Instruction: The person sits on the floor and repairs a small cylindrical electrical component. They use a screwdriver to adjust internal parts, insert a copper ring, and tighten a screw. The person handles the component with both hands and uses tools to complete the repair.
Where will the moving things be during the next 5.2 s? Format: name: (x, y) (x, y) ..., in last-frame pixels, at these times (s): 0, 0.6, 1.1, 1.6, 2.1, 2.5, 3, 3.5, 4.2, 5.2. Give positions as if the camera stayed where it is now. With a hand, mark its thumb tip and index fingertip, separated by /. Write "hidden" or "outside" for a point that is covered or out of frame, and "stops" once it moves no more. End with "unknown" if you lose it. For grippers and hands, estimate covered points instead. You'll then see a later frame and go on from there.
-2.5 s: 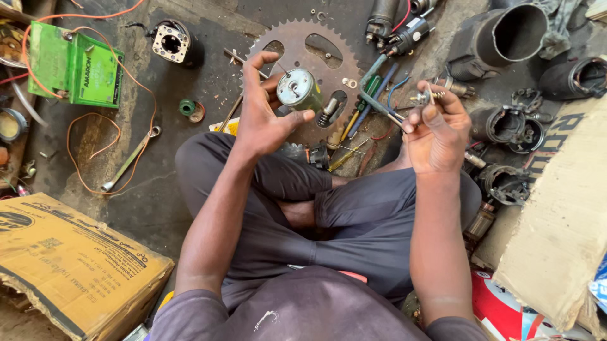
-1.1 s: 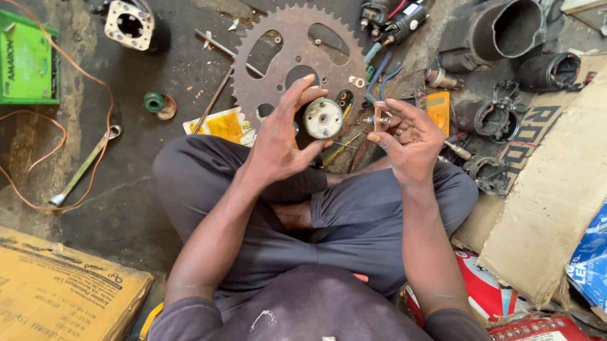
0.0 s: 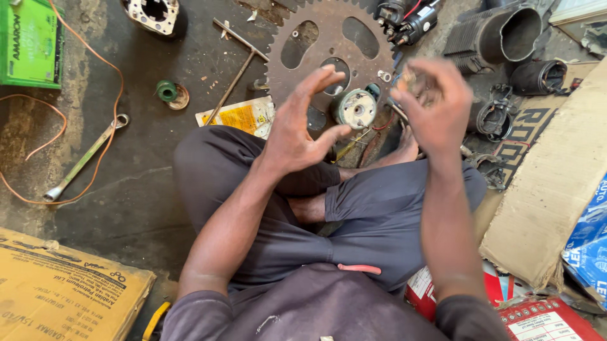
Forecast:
cylindrical solenoid body with white end plate: (357, 109) (357, 109) (361, 109) (322, 53) (317, 51) (312, 59) (309, 63) (307, 65) (317, 67) (317, 67)
copper contact plunger with spring: (411, 84) (345, 46) stops
reddish-brown folded sandpaper: hidden hidden hidden (369, 156) (369, 156) (369, 156) (369, 156) (375, 157) (366, 118) (363, 106)
left hand: (347, 130)/(325, 67) (306, 92)/(288, 54) (365, 129)/(352, 65) (344, 66)/(281, 8) (334, 68)/(281, 13) (322, 77)/(274, 19) (315, 83)/(283, 26) (315, 84)/(287, 35) (318, 95)/(311, 72) (316, 109)/(307, 84)
right hand: (394, 94)/(412, 69) (367, 62)/(382, 33) (372, 134)/(383, 130) (375, 133)/(378, 127) (376, 136)/(380, 130) (377, 136)/(381, 131) (383, 133)/(384, 128) (381, 137)/(389, 127) (367, 148)/(372, 148) (310, 147)/(326, 142)

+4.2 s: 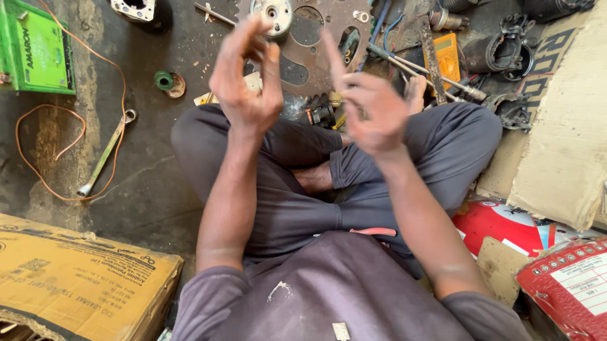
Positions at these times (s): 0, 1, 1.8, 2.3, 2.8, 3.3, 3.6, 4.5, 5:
reddish-brown folded sandpaper: (334, 59) (338, 52) (338, 52) (338, 52) (338, 67) (327, 74) (324, 71) (329, 73) (322, 73)
thin metal pin: hidden hidden (357, 95) (361, 96) hidden hidden hidden hidden (342, 97)
left hand: (274, 42)/(255, 15) (275, 57)/(255, 29) (284, 64)/(268, 38) (330, 79)/(336, 59) (319, 72)/(319, 47) (320, 75)/(320, 53) (321, 76)/(323, 53) (321, 91)/(324, 40) (320, 87)/(309, 53)
right hand: (347, 94)/(349, 90) (308, 115)/(323, 108) (389, 96)/(389, 91) (372, 83)/(374, 83) (350, 73)/(345, 86) (337, 88)/(339, 91) (331, 83)/(337, 83) (330, 78)/(338, 68) (327, 78)/(337, 72)

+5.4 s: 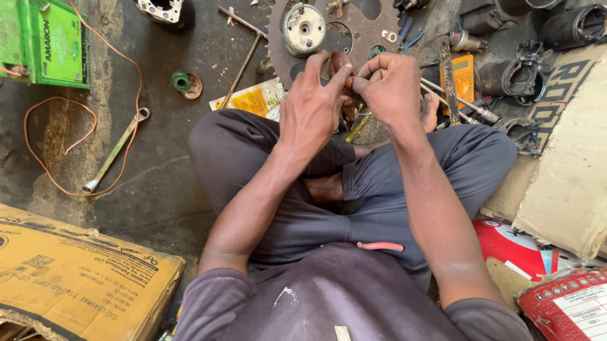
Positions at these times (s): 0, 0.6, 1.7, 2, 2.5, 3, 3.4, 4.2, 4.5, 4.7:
left hand: (344, 96)/(349, 64) (346, 95)/(349, 62) (351, 104)/(351, 66) (349, 106)/(350, 65) (349, 108)/(347, 62) (348, 103)/(345, 63) (346, 104)/(344, 63) (349, 103)/(339, 62) stops
right hand: (358, 79)/(361, 78) (423, 103)/(423, 82) (355, 82)/(358, 77) (359, 78)/(351, 73) (357, 85)/(348, 77) (349, 84)/(344, 81) (358, 91)/(346, 83) (355, 71)/(355, 65) (353, 73)/(352, 68) (359, 78)/(348, 71)

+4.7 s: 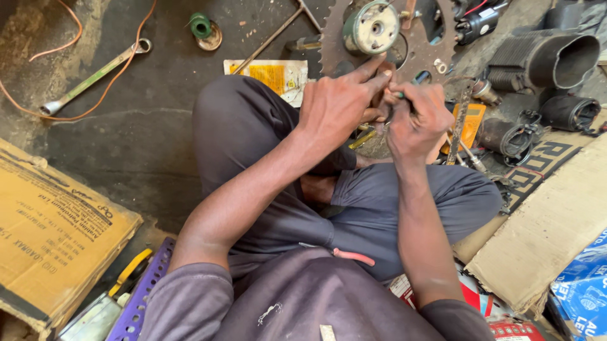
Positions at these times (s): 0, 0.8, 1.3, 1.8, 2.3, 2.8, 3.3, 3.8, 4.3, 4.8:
left hand: (375, 117)/(385, 75) (380, 112)/(378, 78) (376, 108)/(388, 67) (380, 105)/(391, 61) (378, 118)/(393, 70) (377, 121)/(392, 73) (381, 123)/(389, 73) (377, 125)/(393, 75) (375, 128)/(386, 78) (375, 124)/(390, 73)
right hand: (402, 98)/(396, 87) (395, 105)/(395, 94) (401, 106)/(401, 94) (401, 99)/(399, 83) (402, 99)/(402, 80) (402, 114)/(401, 100) (467, 135)/(462, 127) (405, 99)/(408, 90) (400, 100)/(398, 90) (399, 101)/(400, 84)

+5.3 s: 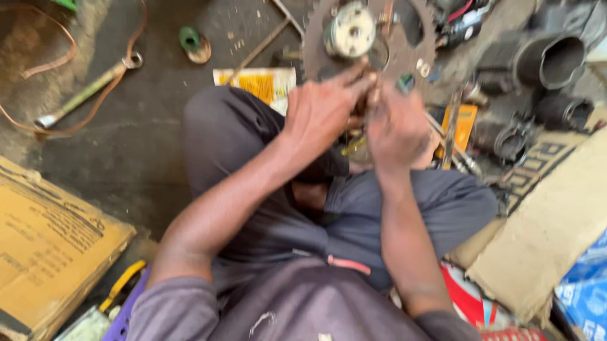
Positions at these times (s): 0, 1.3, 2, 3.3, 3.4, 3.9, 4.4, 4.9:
left hand: (359, 118)/(372, 69) (359, 132)/(370, 89) (363, 130)/(366, 80) (357, 121)/(369, 75) (360, 126)/(368, 75) (356, 123)/(368, 76) (359, 125)/(365, 80) (357, 130)/(367, 78)
right hand: (386, 96)/(387, 81) (374, 112)/(372, 110) (386, 126)/(384, 121) (371, 100)/(372, 97) (378, 97)/(369, 87) (378, 107)/(366, 94) (376, 108)/(368, 99) (378, 111)/(368, 102)

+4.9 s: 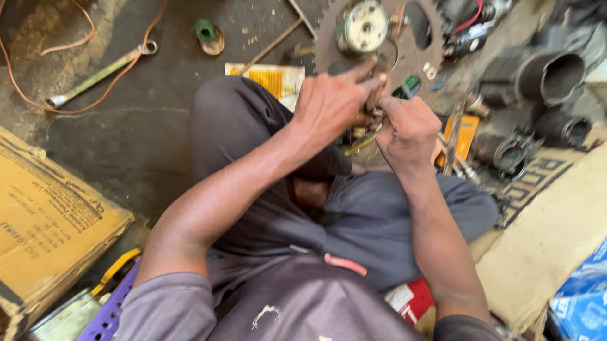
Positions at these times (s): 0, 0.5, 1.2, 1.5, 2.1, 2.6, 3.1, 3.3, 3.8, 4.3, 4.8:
black plastic solenoid cap: hidden hidden (351, 131) (351, 131) (351, 131) (351, 131) (351, 131) (351, 131) (356, 135) (359, 138) (367, 140)
left hand: (368, 120)/(382, 67) (368, 118)/(389, 67) (371, 119)/(384, 68) (372, 126)/(383, 72) (378, 105)/(393, 70) (353, 84)/(381, 70) (351, 85)/(380, 75) (359, 85)/(375, 81) (363, 134)/(393, 130) (353, 135)/(367, 128) (361, 152)/(364, 122)
right hand: (391, 99)/(382, 88) (394, 96)/(385, 87) (439, 142)/(438, 131) (403, 137)/(407, 133) (421, 120)/(423, 113) (379, 149)/(365, 121) (374, 138)/(379, 126) (364, 128)/(362, 126) (363, 145)/(372, 145) (350, 148)/(366, 133) (370, 141)/(376, 137)

